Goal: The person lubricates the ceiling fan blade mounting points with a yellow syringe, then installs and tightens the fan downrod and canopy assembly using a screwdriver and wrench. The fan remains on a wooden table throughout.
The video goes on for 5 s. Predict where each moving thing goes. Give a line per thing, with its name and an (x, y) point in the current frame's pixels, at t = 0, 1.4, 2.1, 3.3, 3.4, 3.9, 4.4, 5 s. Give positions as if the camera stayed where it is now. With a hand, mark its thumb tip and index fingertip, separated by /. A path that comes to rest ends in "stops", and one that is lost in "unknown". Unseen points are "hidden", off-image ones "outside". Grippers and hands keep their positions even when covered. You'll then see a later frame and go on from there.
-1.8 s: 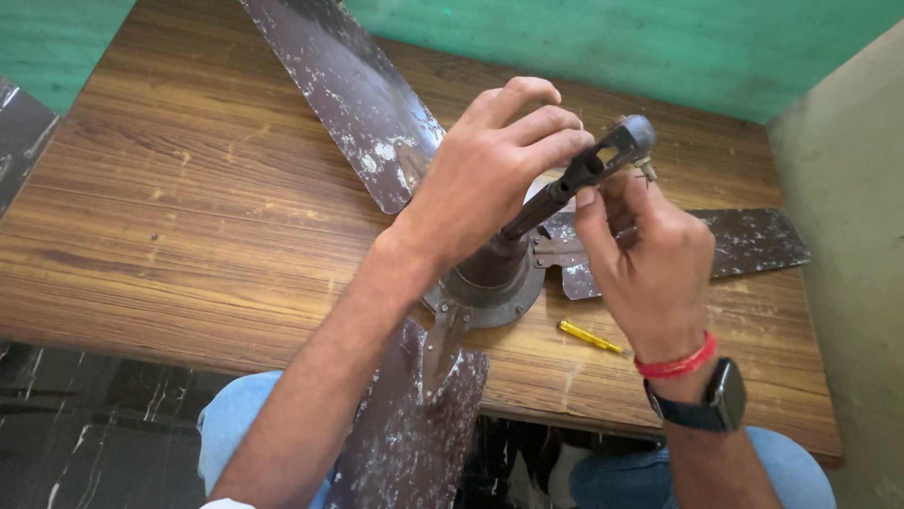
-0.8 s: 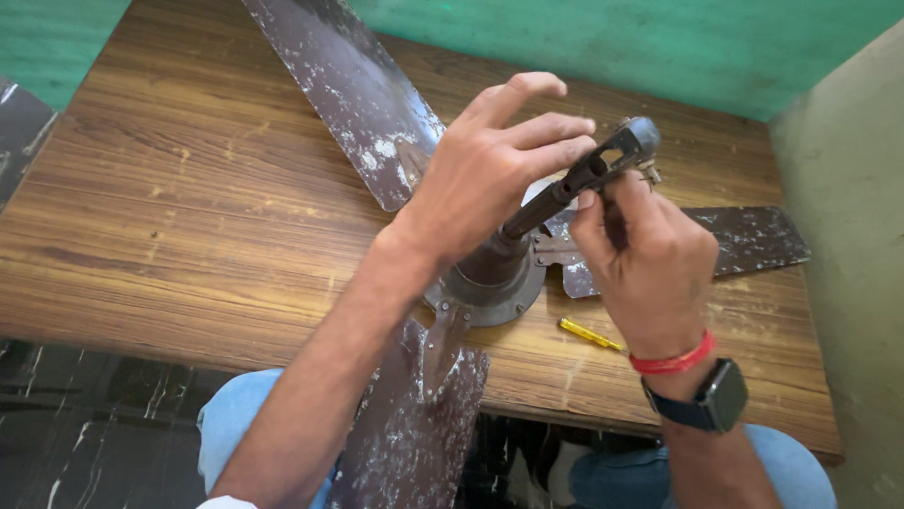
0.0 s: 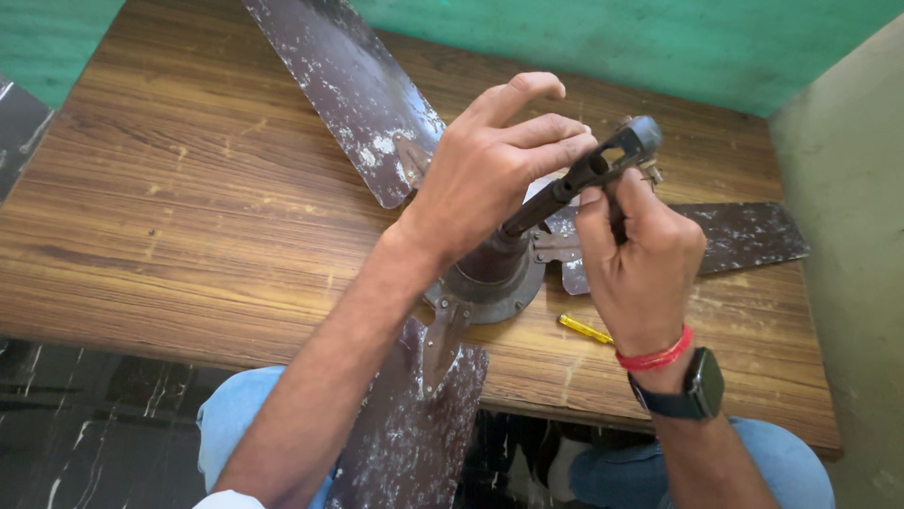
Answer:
metal shackle bolt: (597, 184) (603, 184) (575, 152) stops
left hand: (552, 163)/(588, 139) (555, 163)/(590, 137) (518, 158)/(555, 98) (441, 298)/(445, 281) (440, 294)/(444, 279) (432, 292)/(432, 274) (420, 291)/(423, 259) (423, 286)/(426, 253)
right hand: (592, 187)/(603, 204) (597, 184)/(609, 209) (561, 237)/(569, 241) (564, 369)/(568, 365) (565, 368)/(567, 362) (569, 357)/(570, 345) (561, 369)/(564, 349) (558, 372)/(561, 354)

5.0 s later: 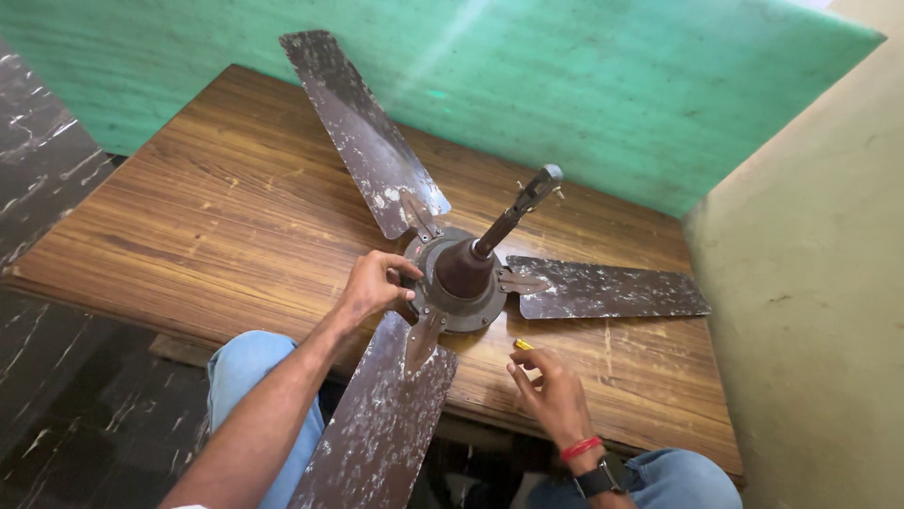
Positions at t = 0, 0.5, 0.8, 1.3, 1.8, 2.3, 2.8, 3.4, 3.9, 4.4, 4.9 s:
metal shackle bolt: (525, 195) (525, 195) (525, 195) (537, 218) stops
left hand: (413, 296)/(419, 271) (444, 261)/(447, 247) (490, 196)/(499, 192) (523, 209)/(531, 203) (520, 209)/(527, 205) (520, 212)/(529, 206) (524, 209)/(533, 207) (526, 210)/(536, 207) (527, 209)/(534, 203) (516, 208)/(525, 200) (515, 206)/(528, 195)
right hand: (512, 367)/(515, 355) (510, 332)/(509, 322) (531, 258)/(529, 250) (531, 225)/(538, 227) (530, 222)/(532, 228) (536, 224)/(531, 241) (527, 230)/(541, 233) (530, 229)/(541, 236) (536, 226)/(536, 245) (525, 227)/(533, 229) (534, 225)/(535, 247)

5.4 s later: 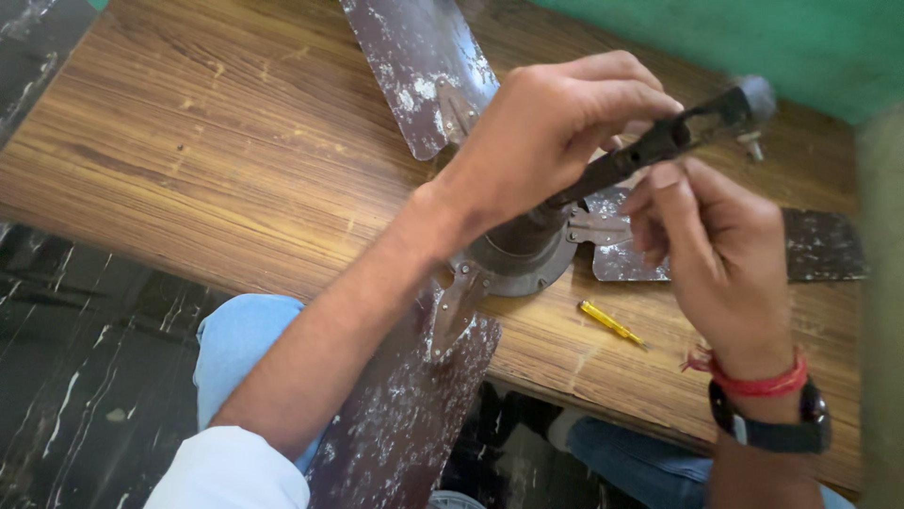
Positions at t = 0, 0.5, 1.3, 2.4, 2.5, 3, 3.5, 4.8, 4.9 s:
metal shackle bolt: (661, 140) (652, 117) (652, 117) (652, 117) (652, 117) (664, 125) (668, 127) (656, 119) (658, 118)
left hand: (630, 128)/(678, 105) (610, 124)/(625, 79) (536, 232)/(552, 167) (611, 119)/(633, 91) (636, 99)/(662, 73) (651, 109)/(678, 92) (640, 111)/(681, 90) (649, 95)/(662, 86) (650, 98)/(661, 91)
right hand: (654, 176)/(636, 200) (602, 289)/(610, 279) (601, 329)/(611, 308) (611, 286)/(615, 284) (607, 286)/(611, 283) (674, 200)/(653, 202) (671, 147)/(661, 174) (671, 140)/(697, 134) (669, 140)/(695, 132)

